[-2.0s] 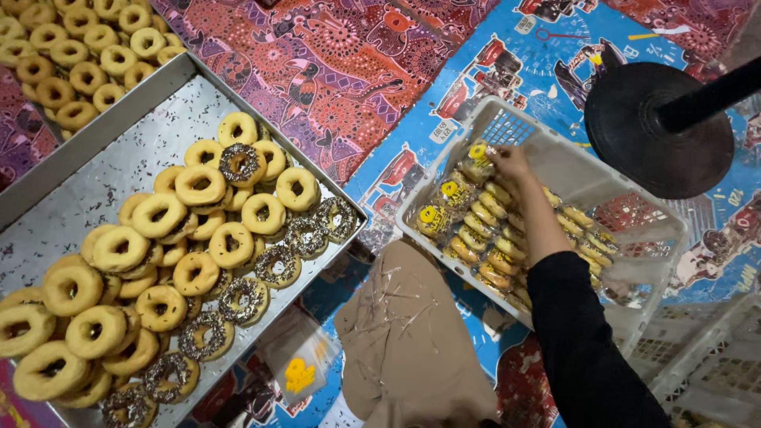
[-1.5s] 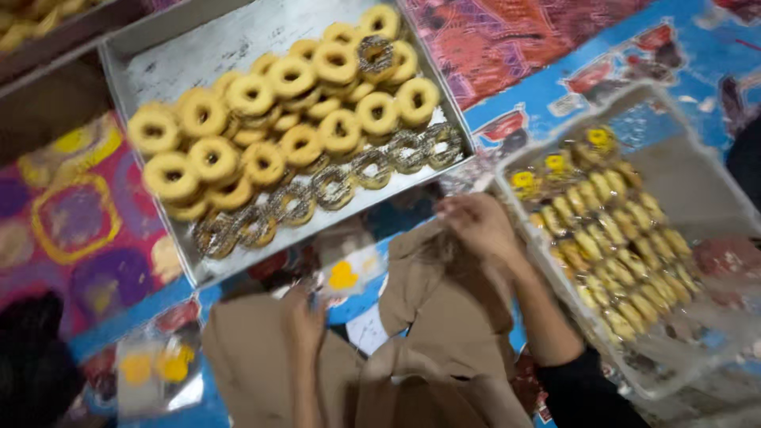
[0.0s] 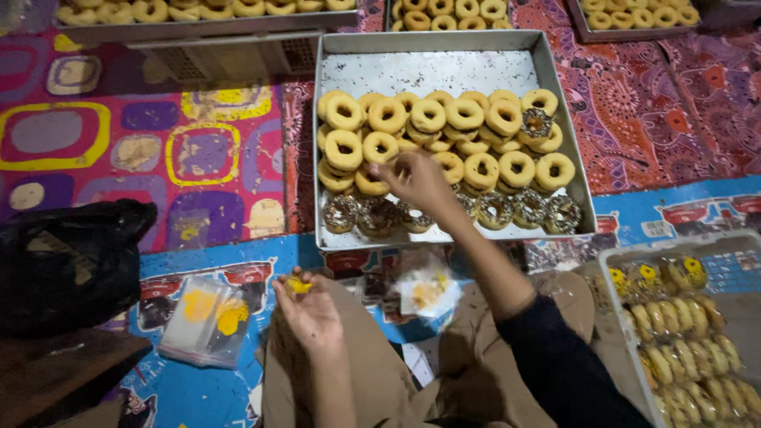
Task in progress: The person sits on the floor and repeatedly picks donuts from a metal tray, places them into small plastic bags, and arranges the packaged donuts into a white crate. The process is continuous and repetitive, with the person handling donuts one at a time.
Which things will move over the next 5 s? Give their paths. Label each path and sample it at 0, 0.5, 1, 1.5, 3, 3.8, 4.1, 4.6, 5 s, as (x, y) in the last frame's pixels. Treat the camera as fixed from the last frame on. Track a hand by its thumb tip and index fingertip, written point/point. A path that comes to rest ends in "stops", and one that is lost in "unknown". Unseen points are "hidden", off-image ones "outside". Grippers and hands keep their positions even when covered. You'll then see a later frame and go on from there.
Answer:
chocolate sprinkle donut: (380, 149) (401, 199) (397, 274) (491, 368) (340, 391) (341, 392) (344, 390) (343, 390) (358, 384)
clear plastic bag with yellow label: (298, 285) (313, 257) (393, 270) (493, 365) (335, 388) (336, 389) (340, 387) (338, 387) (354, 381)
left hand: (282, 287)/(290, 279) (293, 267)/(308, 255) (388, 277)/(385, 244) (490, 324)/(476, 318) (307, 354)/(307, 349) (311, 357)/(310, 349) (316, 353)/(316, 348) (316, 354)/(316, 349) (331, 338)/(333, 335)
right hand: (372, 179)/(395, 171) (403, 223)/(411, 191) (442, 302)/(432, 278) (515, 322)/(516, 305) (477, 256)/(481, 248) (505, 224)/(495, 213) (507, 230)/(497, 219) (503, 238)/(497, 231) (516, 253)/(513, 240)

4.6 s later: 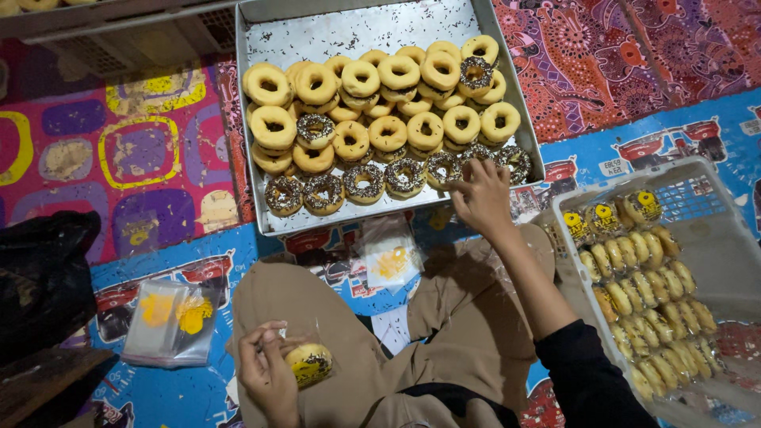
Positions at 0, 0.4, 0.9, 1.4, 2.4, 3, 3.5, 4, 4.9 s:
chocolate sprinkle donut: (307, 364) (320, 356) (344, 339) (304, 318) (327, 253) stops
chocolate sprinkle donut: (315, 130) (315, 130) (315, 130) (315, 130) (315, 130) (315, 130) (315, 130) (315, 130) (347, 253)
clear plastic bag with yellow label: (303, 361) (317, 354) (340, 333) (305, 321) (327, 253) stops
clear plastic bag with yellow label: hidden hidden hidden (404, 251) (404, 251) (396, 253) (393, 243) (258, 276) (341, 248)
left hand: (270, 335)/(271, 329) (282, 317)/(286, 313) (308, 286)/(314, 291) (288, 326)/(285, 333) (422, 280)/(412, 271) (419, 286)/(424, 274) (363, 293)/(358, 253) (221, 281)/(233, 273) (327, 260)/(328, 224)
right hand: (454, 195)/(449, 189) (464, 209)/(460, 196) (348, 288)/(350, 290) (335, 311)/(339, 311) (422, 293)/(416, 278) (421, 310)/(409, 294) (382, 281)/(371, 250) (315, 151)/(350, 125) (378, 282)/(374, 239)

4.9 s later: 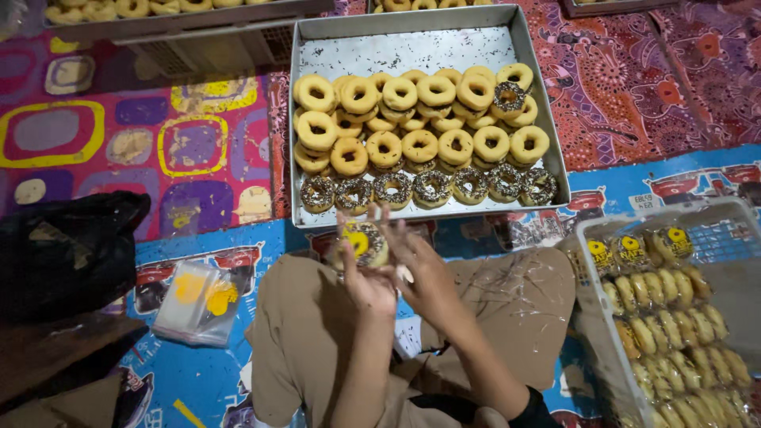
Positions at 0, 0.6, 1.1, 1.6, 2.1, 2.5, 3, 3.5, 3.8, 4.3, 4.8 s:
chocolate sprinkle donut: (363, 245) (452, 341) (391, 302) (347, 275) (341, 283) (351, 261) stops
chocolate sprinkle donut: (316, 130) (316, 130) (316, 130) (316, 130) (316, 130) (316, 130) (316, 130) (312, 125) (350, 214) (366, 275) (418, 293)
clear plastic bag with yellow label: (358, 243) (454, 335) (425, 292) (347, 270) (341, 285) (351, 261) stops
clear plastic bag with yellow label: hidden hidden (411, 263) (405, 268) (402, 272) (400, 273) (415, 259) (273, 272) (280, 244) (361, 270) (417, 292)
left hand: (344, 250)/(348, 219) (436, 295)/(433, 288) (399, 304)/(404, 289) (327, 235)/(328, 238) (320, 286)/(311, 289) (341, 270)/(338, 268) (391, 292)/(386, 263) (242, 274)/(250, 264) (248, 252)/(270, 233) (345, 262)/(349, 230) (380, 287)/(369, 265)
right hand: (389, 274)/(389, 233) (470, 287)/(468, 256) (438, 281)/(430, 267) (369, 250)/(366, 244) (391, 280)/(389, 277) (402, 266)/(402, 262) (404, 296)/(400, 269) (298, 141)/(332, 122) (349, 244)/(362, 197) (388, 295)/(386, 262) (428, 313)/(423, 302)

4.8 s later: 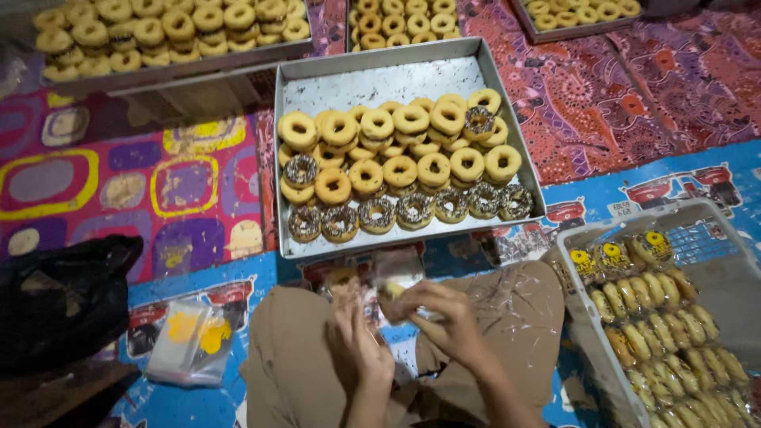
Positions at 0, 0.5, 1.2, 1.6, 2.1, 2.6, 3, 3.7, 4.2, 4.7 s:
chocolate sprinkle donut: hidden hidden hidden hidden hidden (348, 288) (510, 320) (648, 233) (655, 239) (655, 239)
chocolate sprinkle donut: (340, 282) (340, 282) (340, 282) (340, 282) (345, 290) (353, 281) (497, 305) (620, 248) stops
chocolate sprinkle donut: (394, 301) (407, 306) (336, 342) (313, 343) (539, 299) (588, 256) stops
clear plastic bag with yellow label: hidden hidden hidden hidden hidden (348, 288) (510, 319) (649, 233) (656, 237) (656, 237)
clear plastic bag with yellow label: (340, 282) (340, 282) (340, 282) (340, 282) (345, 290) (355, 282) (497, 305) (620, 248) stops
clear plastic bag with yellow label: (394, 301) (407, 308) (338, 337) (314, 347) (539, 300) (586, 253) stops
left hand: (360, 299)/(350, 279) (400, 334)/(395, 323) (315, 291)/(317, 289) (297, 357)/(293, 356) (348, 309)/(342, 282) (367, 302)/(359, 285) (485, 299)/(499, 303) (345, 308)/(356, 313) (317, 319)/(331, 315) (404, 328)/(399, 307)
right hand: (403, 319)/(397, 308) (417, 326)/(407, 311) (379, 329)/(367, 298) (329, 352)/(329, 331) (549, 299)/(556, 288) (589, 249)/(609, 241) (512, 321)/(537, 265) (634, 233)/(667, 212) (574, 243)/(585, 218) (392, 281)/(389, 273)

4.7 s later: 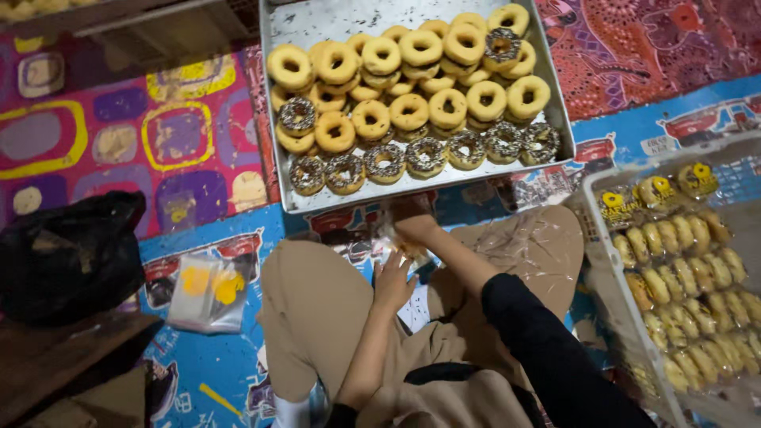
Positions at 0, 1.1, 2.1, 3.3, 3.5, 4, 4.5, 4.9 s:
chocolate sprinkle donut: (297, 115) (297, 115) (297, 115) (350, 254) (331, 247) (396, 304) (401, 281) (353, 294)
clear plastic bag with yellow label: (404, 244) (403, 251) (381, 233) (290, 248) (319, 245) (392, 300) (399, 284) (351, 290)
left hand: (415, 279)/(410, 258) (413, 248)/(410, 246) (425, 267)/(425, 254) (260, 241)/(278, 222) (293, 244)/(299, 215) (373, 263)/(376, 248) (399, 299)/(389, 291) (331, 235)/(335, 236)
right hand: (403, 230)/(400, 222) (428, 279)/(413, 266) (404, 260)/(383, 240) (359, 269)/(363, 232) (356, 268)/(349, 232) (399, 286)/(394, 270) (416, 305)/(406, 297) (415, 270)/(397, 238)

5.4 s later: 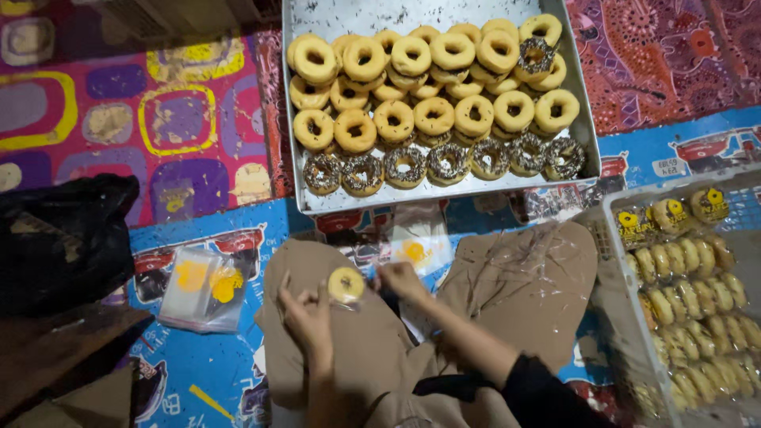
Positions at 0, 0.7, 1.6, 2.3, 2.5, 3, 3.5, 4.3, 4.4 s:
chocolate sprinkle donut: (346, 284) (363, 233) stops
chocolate sprinkle donut: (363, 174) (363, 174) (354, 174) (362, 259) (364, 266) (388, 269) (466, 294) (371, 278) (358, 260)
clear plastic bag with yellow label: (346, 288) (363, 234) stops
clear plastic bag with yellow label: (416, 247) (410, 254) (255, 296) (343, 248) (340, 252) (381, 269) (460, 290) (368, 271) (357, 256)
left hand: (326, 283)/(292, 273) (409, 244)/(410, 243) (226, 300)/(235, 287) (323, 259)/(324, 222) (342, 264)/(335, 219) (355, 259)/(371, 236) (446, 307)/(439, 293) (346, 226)/(347, 228) (336, 237)/(334, 235)
right hand: (376, 268)/(377, 277) (423, 265)/(416, 260) (368, 196)/(370, 149) (372, 287)/(384, 248) (381, 294)/(380, 249) (415, 286)/(422, 274) (484, 293)/(484, 280) (412, 260)/(397, 233) (378, 241)/(374, 236)

